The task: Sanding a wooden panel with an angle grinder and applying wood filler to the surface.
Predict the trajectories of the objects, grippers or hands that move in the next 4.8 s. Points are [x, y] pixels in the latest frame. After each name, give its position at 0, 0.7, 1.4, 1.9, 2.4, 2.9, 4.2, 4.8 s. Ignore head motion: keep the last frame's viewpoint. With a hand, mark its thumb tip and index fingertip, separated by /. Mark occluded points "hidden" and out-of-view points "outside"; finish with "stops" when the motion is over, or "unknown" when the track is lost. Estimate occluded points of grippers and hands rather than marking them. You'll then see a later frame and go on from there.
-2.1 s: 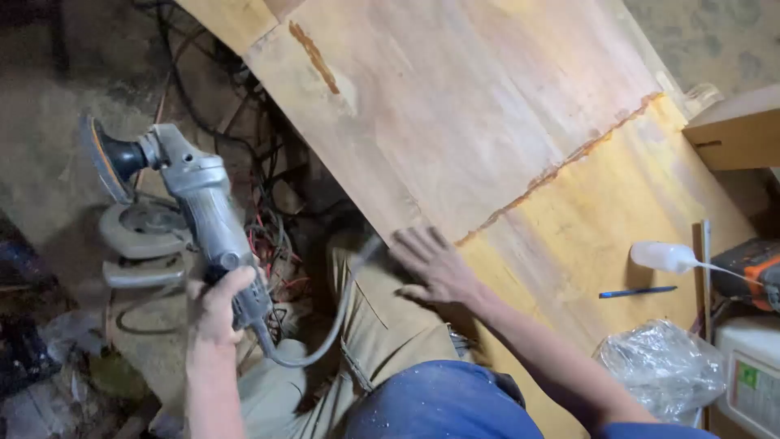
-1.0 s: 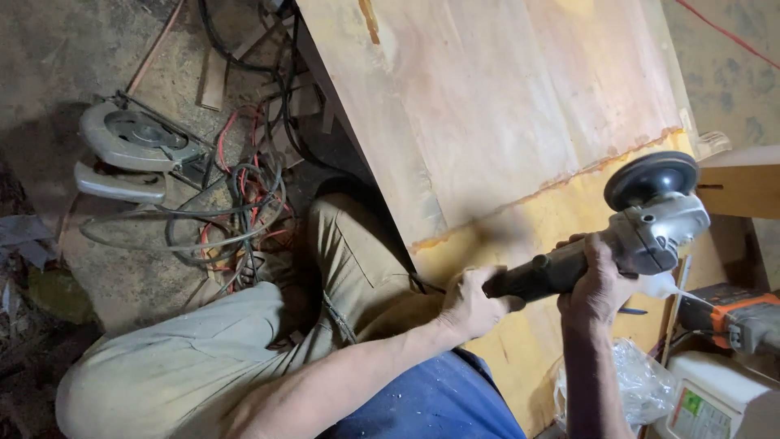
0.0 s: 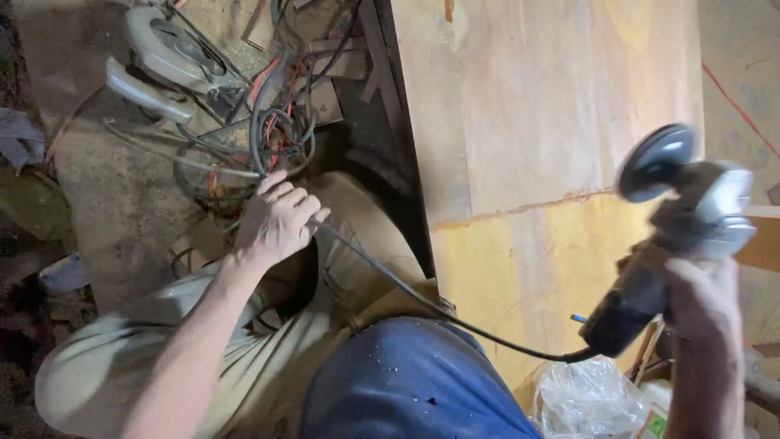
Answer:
corded angle grinder with sanding disc: [676, 238] [580, 239] [619, 228] [622, 213] [604, 207] [612, 189] [556, 236] [505, 238]
left hand: [324, 203]/[312, 212] [363, 248]/[360, 240] [378, 231]/[376, 242] [390, 233]/[386, 240] [388, 227]/[386, 237] [385, 229]/[386, 234] [387, 229]/[386, 232] [369, 231]/[370, 241]
right hand: [645, 258]/[650, 237] [556, 244]/[576, 247] [593, 233]/[605, 228] [600, 217]/[610, 219] [580, 215]/[590, 213] [589, 200]/[600, 201] [529, 245]/[540, 246] [480, 251]/[498, 245]

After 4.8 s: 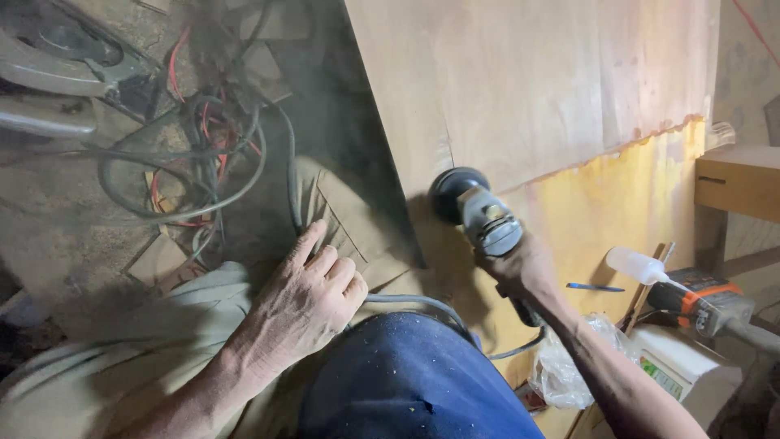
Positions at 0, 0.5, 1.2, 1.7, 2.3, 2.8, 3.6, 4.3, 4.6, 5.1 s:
corded angle grinder with sanding disc: [492, 232] [514, 213] [511, 107] [502, 210] [512, 126] outside outside [492, 22] outside [437, 52]
left hand: [339, 276]/[343, 285] [356, 272]/[352, 282] [335, 262]/[344, 267] [345, 275]/[352, 279] [340, 275]/[342, 286] [304, 253]/[319, 278] [309, 244]/[311, 270] [317, 254]/[332, 262] [316, 243]/[326, 253] [320, 267]/[332, 265]
right hand: [467, 252]/[485, 237] [490, 228]/[504, 220] [492, 132]/[508, 133] [483, 227]/[497, 232] [490, 151]/[505, 153] outside outside [472, 53]/[482, 46] outside [428, 92]/[438, 87]

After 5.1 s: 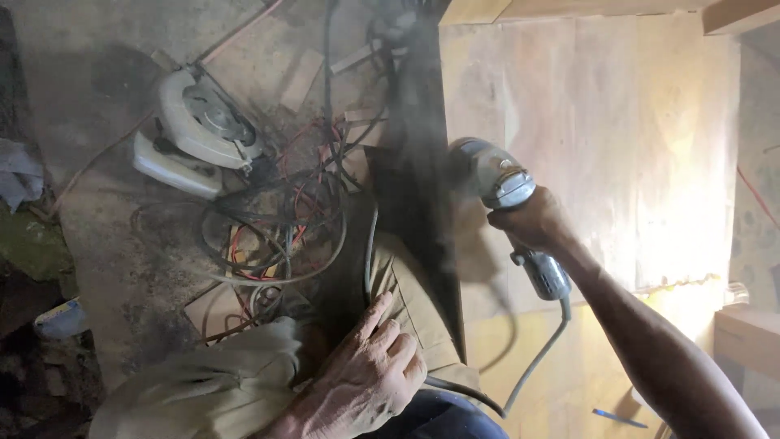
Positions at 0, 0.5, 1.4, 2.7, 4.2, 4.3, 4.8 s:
corded angle grinder with sanding disc: [509, 193] [497, 104] [579, 347] [652, 321] [710, 301] [705, 305] [697, 305]
left hand: [398, 358]/[407, 357] [394, 340]/[401, 345] [427, 372]/[426, 376] [426, 362]/[432, 363] [472, 379]/[451, 348] [460, 392]/[443, 367] [454, 397]/[444, 375]
right hand: [498, 220]/[505, 217] [486, 131]/[487, 125] [558, 359]/[563, 363] [622, 323]/[634, 323] [689, 303]/[695, 309] [681, 307]/[688, 310] [674, 306]/[680, 308]

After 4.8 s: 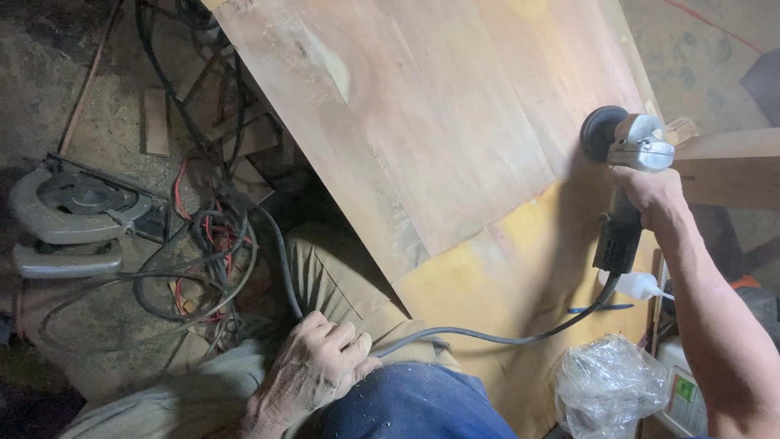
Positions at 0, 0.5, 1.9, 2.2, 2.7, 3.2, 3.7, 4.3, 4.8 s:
corded angle grinder with sanding disc: [635, 161] [602, 187] [515, 245] [556, 231] [560, 214] [512, 247] [573, 200] [501, 238] [556, 163]
left hand: [384, 361]/[366, 344] [386, 375]/[365, 353] [390, 393]/[369, 360] [391, 392]/[371, 362] [383, 398]/[363, 365] [383, 406]/[367, 372] [387, 400]/[367, 368] [389, 393]/[371, 361] [392, 383]/[371, 355]
right hand: [611, 172]/[622, 171] [580, 203]/[590, 195] [493, 262]/[512, 264] [537, 251]/[549, 251] [533, 232]/[549, 232] [497, 271]/[510, 271] [548, 217]/[559, 212] [492, 259]/[501, 254] [531, 180]/[542, 176]

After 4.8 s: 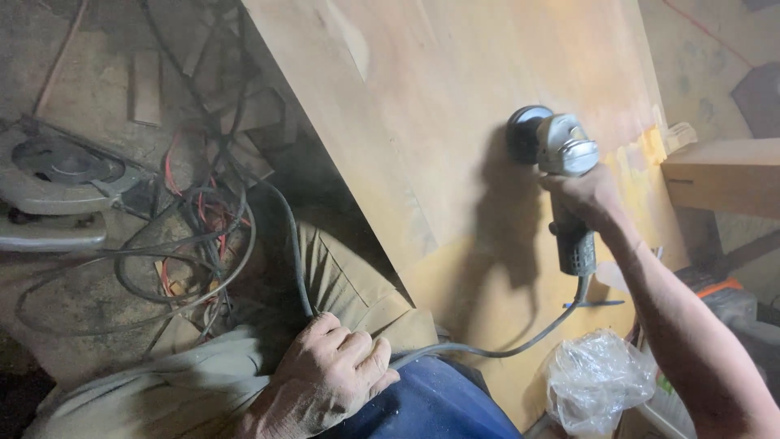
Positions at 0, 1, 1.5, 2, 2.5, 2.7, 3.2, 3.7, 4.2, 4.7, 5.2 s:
corded angle grinder with sanding disc: [567, 162] [525, 162] [568, 107] [526, 129] [556, 164] [516, 229] [542, 237] [602, 206] [572, 216] [495, 255] [568, 217]
left hand: [406, 372]/[383, 343] [407, 362]/[383, 339] [408, 350]/[382, 333] [403, 350]/[380, 335] [405, 366]/[379, 344] [407, 377]/[383, 353] [412, 381]/[390, 354] [412, 381]/[391, 355] [409, 382]/[389, 353] [411, 383]/[391, 353] [412, 374]/[393, 347]
right hand: [541, 177]/[551, 174] [504, 190]/[521, 186] [547, 127]/[557, 123] [506, 152]/[520, 151] [534, 184]/[540, 174] [497, 249]/[505, 254] [515, 251]/[534, 258] [575, 220]/[588, 210] [547, 233]/[560, 228] [480, 279]/[492, 281] [540, 232]/[553, 230]

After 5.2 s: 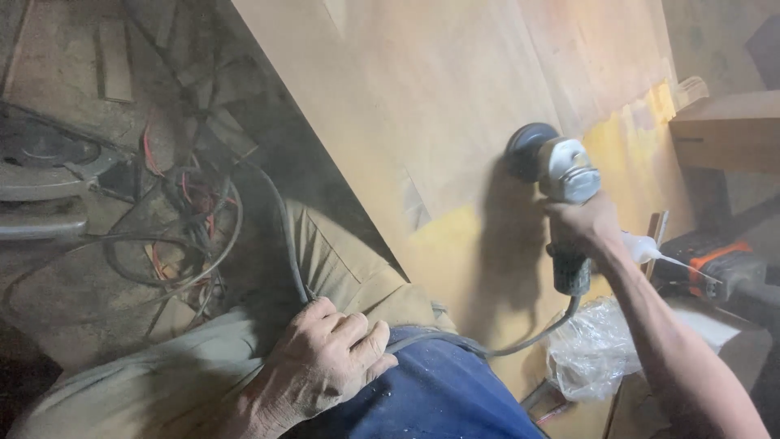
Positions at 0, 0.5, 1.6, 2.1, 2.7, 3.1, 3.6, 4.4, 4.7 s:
corded angle grinder with sanding disc: [568, 187] [531, 199] [575, 184] [526, 188] [582, 187] [606, 192] [537, 202] [503, 216] [561, 177]
left hand: [403, 354]/[382, 327] [400, 362]/[378, 330] [400, 347]/[387, 321] [391, 348]/[376, 320] stops
right hand: [538, 204]/[552, 201] [506, 218]/[521, 219] [549, 205]/[562, 198] [504, 210]/[516, 213] [555, 205]/[565, 199] [577, 208]/[587, 202] [510, 218]/[526, 223] [488, 237]/[495, 238] [536, 198]/[545, 192]

